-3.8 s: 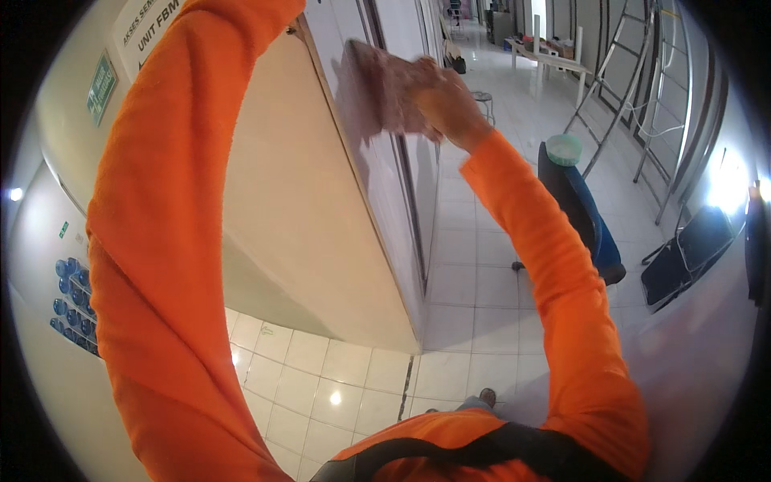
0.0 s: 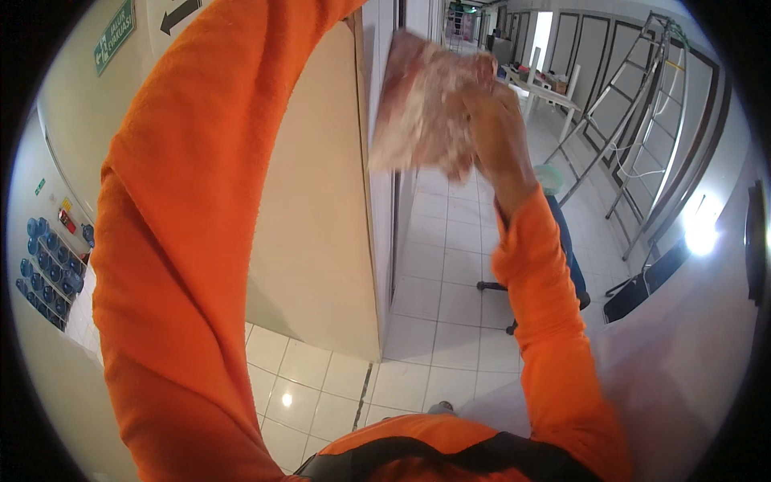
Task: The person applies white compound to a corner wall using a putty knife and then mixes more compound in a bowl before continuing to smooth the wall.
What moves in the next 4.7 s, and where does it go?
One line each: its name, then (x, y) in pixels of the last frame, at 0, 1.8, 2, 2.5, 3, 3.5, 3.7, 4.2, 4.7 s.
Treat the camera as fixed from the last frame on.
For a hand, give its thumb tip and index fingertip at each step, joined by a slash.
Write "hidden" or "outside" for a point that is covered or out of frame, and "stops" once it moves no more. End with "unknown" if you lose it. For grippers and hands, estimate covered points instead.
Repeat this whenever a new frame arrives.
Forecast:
wide red plastic scraper: (422, 106) (555, 360) (540, 336) (563, 230) (588, 218) (569, 198) (556, 194) (523, 161) (526, 156)
narrow putty knife: hidden hidden (416, 212) (489, 213) (514, 174) (516, 186) (519, 184) (483, 153) (464, 156)
light green bowl: (548, 178) (548, 178) (548, 178) (548, 178) (548, 178) (562, 177) (558, 176) (514, 130) (494, 134)
right hand: (440, 102)/(430, 100) (559, 363)/(558, 357) (552, 339)/(550, 333) (576, 236)/(574, 232) (600, 222)/(598, 218) (582, 199)/(577, 196) (570, 194)/(564, 192) (536, 160)/(531, 159) (535, 158)/(532, 156)

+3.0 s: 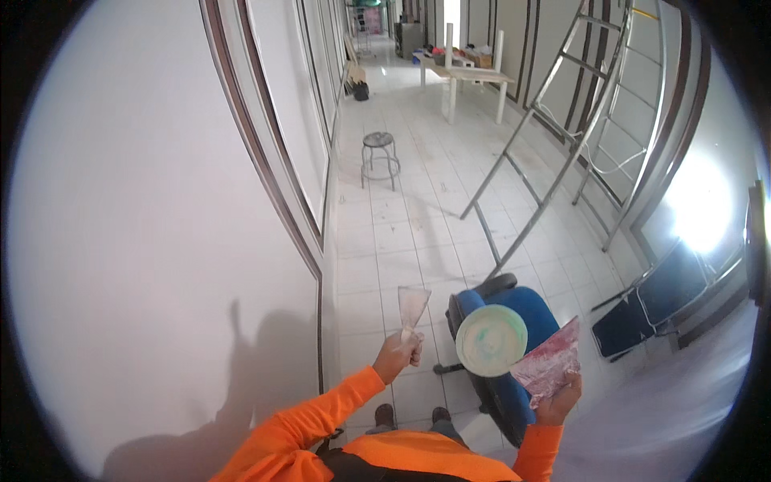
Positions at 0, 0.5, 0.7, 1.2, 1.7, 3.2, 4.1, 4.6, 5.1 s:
wide red plastic scraper: (551, 363) (517, 330) (494, 324) (431, 263) (446, 222) (453, 124) (449, 88) (444, 85) (432, 74)
narrow putty knife: (411, 312) (415, 341) (421, 332) (362, 269) (357, 240) (379, 150) (389, 127) (396, 109) (390, 100)
light green bowl: (492, 340) (488, 348) (483, 342) (394, 270) (385, 229) (397, 141) (402, 117) (408, 100) (400, 91)
left hand: (418, 339)/(422, 344) (428, 352)/(433, 358) (441, 350)/(441, 356) (374, 280)/(383, 286) (368, 245)/(371, 252) (389, 155)/(378, 158) (397, 129)/(391, 131) (401, 109)/(397, 112) (398, 97)/(394, 100)
right hand: (571, 371)/(568, 360) (541, 325)/(533, 318) (519, 318)/(508, 312) (455, 257)/(446, 253) (460, 223)/(456, 218) (462, 123)/(459, 124) (454, 88)/(453, 89) (449, 85)/(447, 85) (437, 73)/(436, 74)

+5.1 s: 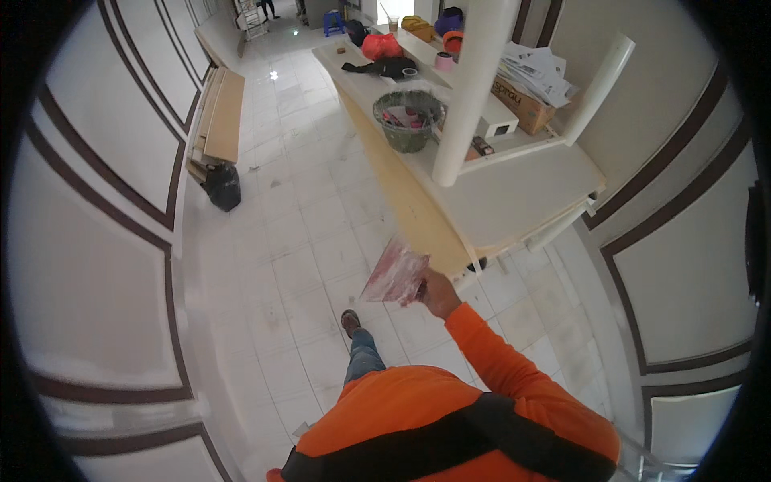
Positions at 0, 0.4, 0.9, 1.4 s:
wide red plastic scraper: (396, 275) (337, 195) (331, 144) (359, 107)
narrow putty knife: (275, 358) (254, 291) (273, 191) (308, 115)
light green bowl: (292, 361) (265, 290) (285, 188) (329, 116)
left hand: (292, 355)/(285, 357) (255, 279)/(250, 283) (272, 190)/(273, 194) (314, 118)/(314, 120)
right hand: (419, 268)/(413, 270) (355, 197)/(350, 198) (344, 142)/(339, 145) (360, 112)/(360, 113)

